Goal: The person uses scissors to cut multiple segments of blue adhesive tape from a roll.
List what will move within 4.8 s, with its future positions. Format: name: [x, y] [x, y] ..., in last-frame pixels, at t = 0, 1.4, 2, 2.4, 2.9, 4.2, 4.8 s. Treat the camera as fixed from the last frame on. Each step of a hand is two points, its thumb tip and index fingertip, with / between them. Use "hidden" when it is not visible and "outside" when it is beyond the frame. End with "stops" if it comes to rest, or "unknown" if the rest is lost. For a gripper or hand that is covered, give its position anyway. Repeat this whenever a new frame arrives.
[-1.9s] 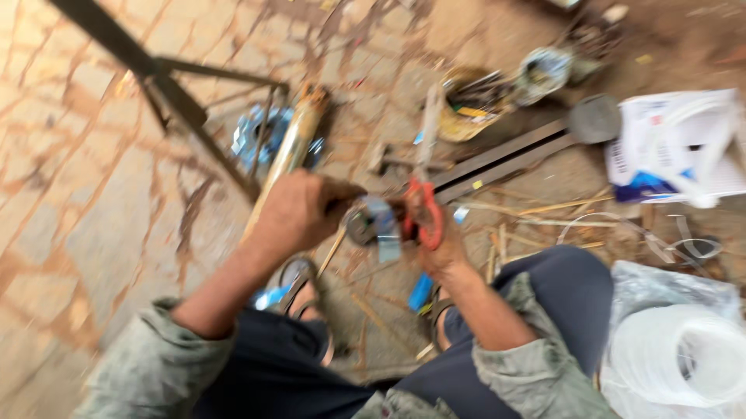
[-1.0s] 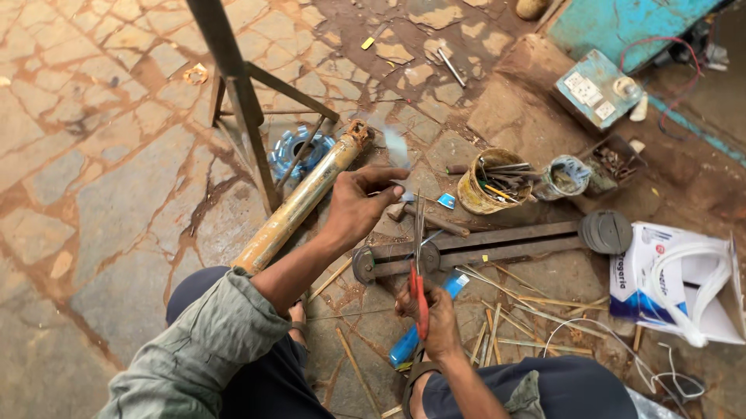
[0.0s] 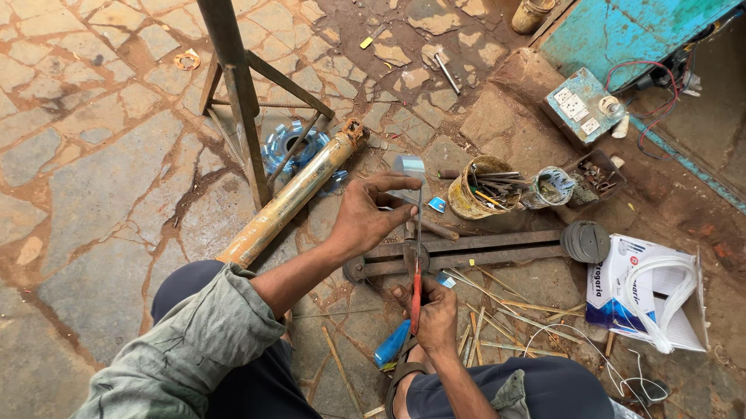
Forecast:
translucent blue tape strip: [408, 180] [418, 202] [418, 191] [420, 206] [410, 188] [411, 194] [412, 216]

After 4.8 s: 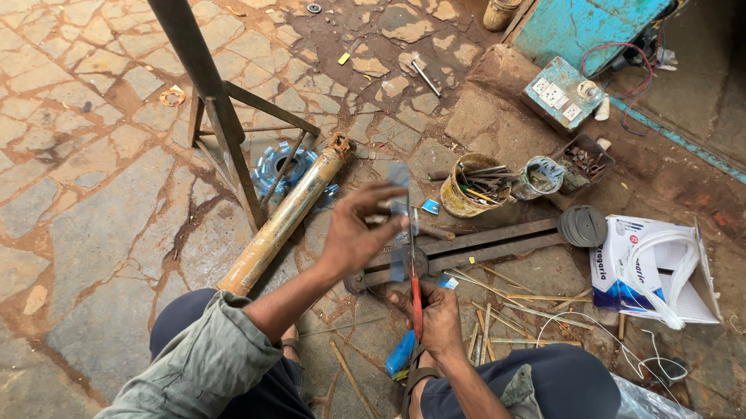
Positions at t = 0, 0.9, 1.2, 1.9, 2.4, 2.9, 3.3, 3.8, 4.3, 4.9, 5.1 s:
red-handled scissors: [415, 279] [416, 273] [420, 271] [456, 257] [483, 262] [534, 297] [581, 329] [650, 376] [656, 330] [450, 245] [472, 235]
translucent blue tape strip: [399, 219] [401, 243] [402, 252] [199, 335] [219, 317] [238, 321] stops
bunch of blue tape strips: [402, 350] [402, 350] [402, 350] [402, 350] [402, 350] [402, 350] [402, 350] [451, 272] [450, 288] [429, 240] [369, 222]
left hand: [404, 221]/[405, 187] [405, 236]/[408, 205] [400, 245]/[408, 215] [253, 327]/[253, 321] [269, 317]/[280, 307] [335, 310]/[343, 309] [413, 321]/[402, 317] [410, 327]/[407, 324] [403, 320]/[405, 330] [394, 282]/[393, 286] [390, 289]/[389, 278]
right hand: [390, 299]/[404, 311] [392, 292]/[404, 305] [407, 280]/[408, 283] [441, 272]/[445, 283] [467, 266]/[469, 272] [638, 352]/[628, 352] [665, 377]/[651, 374] [660, 362]/[646, 357] [648, 321]/[630, 309] [419, 261]/[426, 257] [439, 247]/[448, 249]

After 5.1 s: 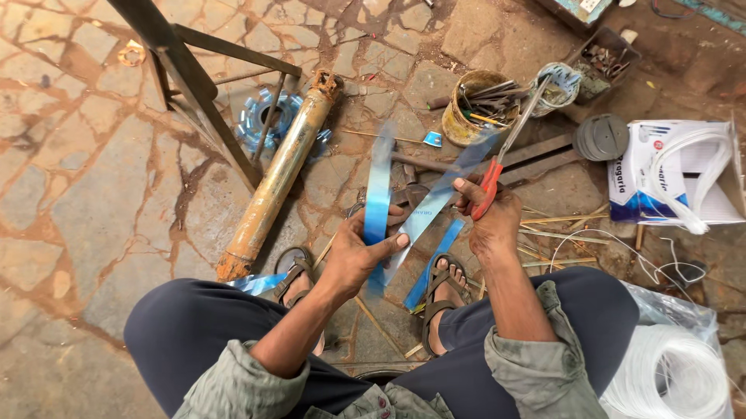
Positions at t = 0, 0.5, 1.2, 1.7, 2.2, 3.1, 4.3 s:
red-handled scissors: [497, 165] [404, 254] [403, 263] [404, 263] [410, 259] [410, 251] [409, 251]
bunch of blue tape strips: [378, 209] [306, 177] [303, 174] [303, 173] [317, 178] [323, 183] [327, 177]
left hand: [407, 239]/[404, 226] [349, 184]/[343, 163] [351, 188]/[342, 160] [351, 190]/[344, 162] [365, 200]/[356, 169] [369, 200]/[364, 174] [372, 203]/[367, 177]
right hand: [458, 183]/[468, 184] [398, 272]/[398, 276] [383, 289]/[397, 291] [384, 288]/[401, 289] [388, 283]/[405, 286] [389, 277]/[407, 282] [387, 276]/[405, 282]

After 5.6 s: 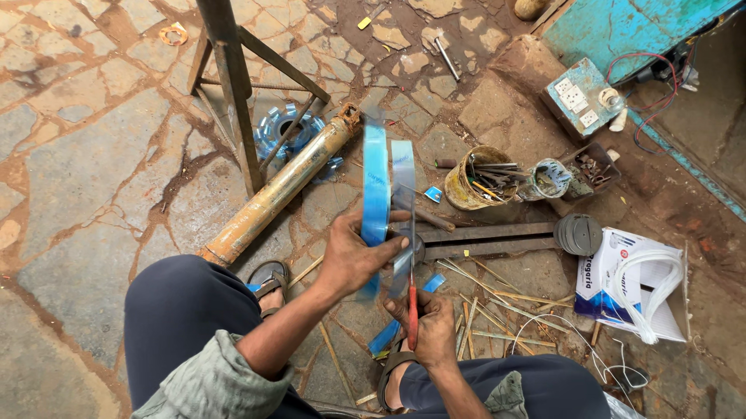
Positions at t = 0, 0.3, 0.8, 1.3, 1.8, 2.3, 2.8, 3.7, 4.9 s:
red-handled scissors: [413, 289] [408, 292] [407, 291] [404, 294] [408, 291] [414, 280] [482, 281] [455, 244] [494, 263]
bunch of blue tape strips: [375, 204] [365, 188] [368, 207] [361, 197] [374, 203] [382, 207] [159, 164] [264, 257] [390, 250]
left hand: [405, 238]/[405, 215] [397, 218]/[395, 196] [399, 233]/[398, 211] [394, 222]/[392, 198] [403, 241]/[403, 211] [408, 251]/[407, 221] [157, 222]/[149, 222] [266, 281]/[270, 273] [417, 259]/[412, 273]
right hand: [386, 306]/[398, 316] [385, 309]/[396, 320] [382, 309]/[396, 320] [380, 311]/[395, 324] [382, 307]/[386, 306] [389, 294]/[397, 304] [499, 279]/[476, 263] [438, 263]/[443, 268] [453, 279]/[465, 277]

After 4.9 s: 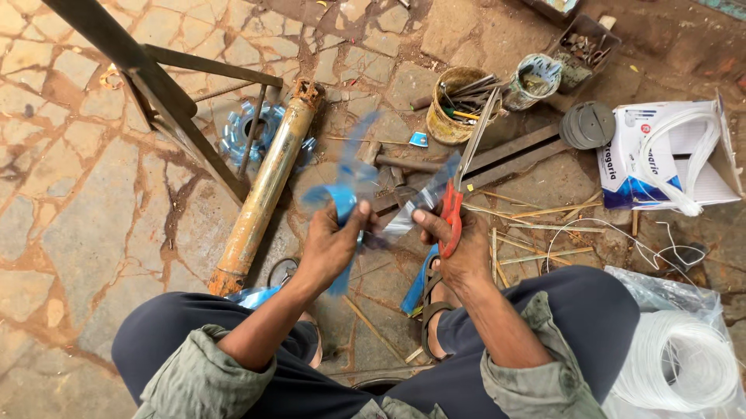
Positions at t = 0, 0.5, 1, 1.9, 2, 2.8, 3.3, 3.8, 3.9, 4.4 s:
red-handled scissors: [456, 189] [496, 165] [451, 216] [393, 258] [391, 257] [393, 254] stops
bunch of blue tape strips: [345, 207] [379, 201] [324, 187] [295, 162] [294, 161] [296, 162] [296, 159] [313, 169] [313, 172] [300, 162]
left hand: [372, 207]/[376, 222] [402, 234]/[403, 227] [368, 204]/[371, 192] [336, 186]/[336, 166] [338, 186]/[337, 167] [340, 189]/[339, 168] [341, 190]/[340, 166] [354, 204]/[348, 163] [357, 208]/[349, 161] [345, 188]/[338, 155]
right hand: [417, 216]/[432, 211] [459, 188]/[467, 186] [449, 216]/[433, 227] [374, 284]/[385, 281] [373, 287]/[384, 282] [376, 283]/[387, 280] stops

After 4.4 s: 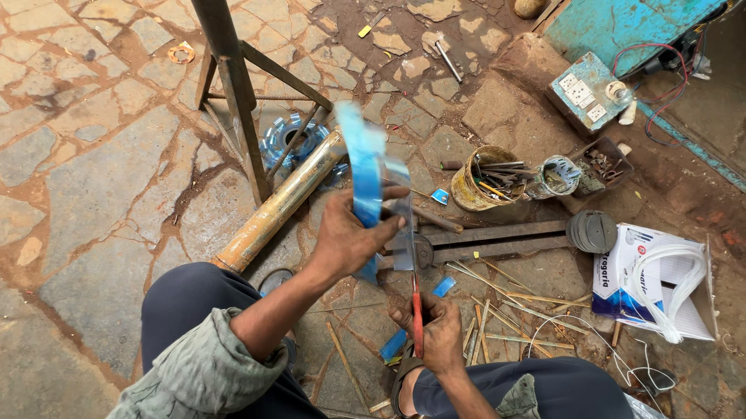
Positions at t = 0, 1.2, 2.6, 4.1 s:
bunch of blue tape strips: [367, 186] [374, 187] [369, 203] [369, 196]

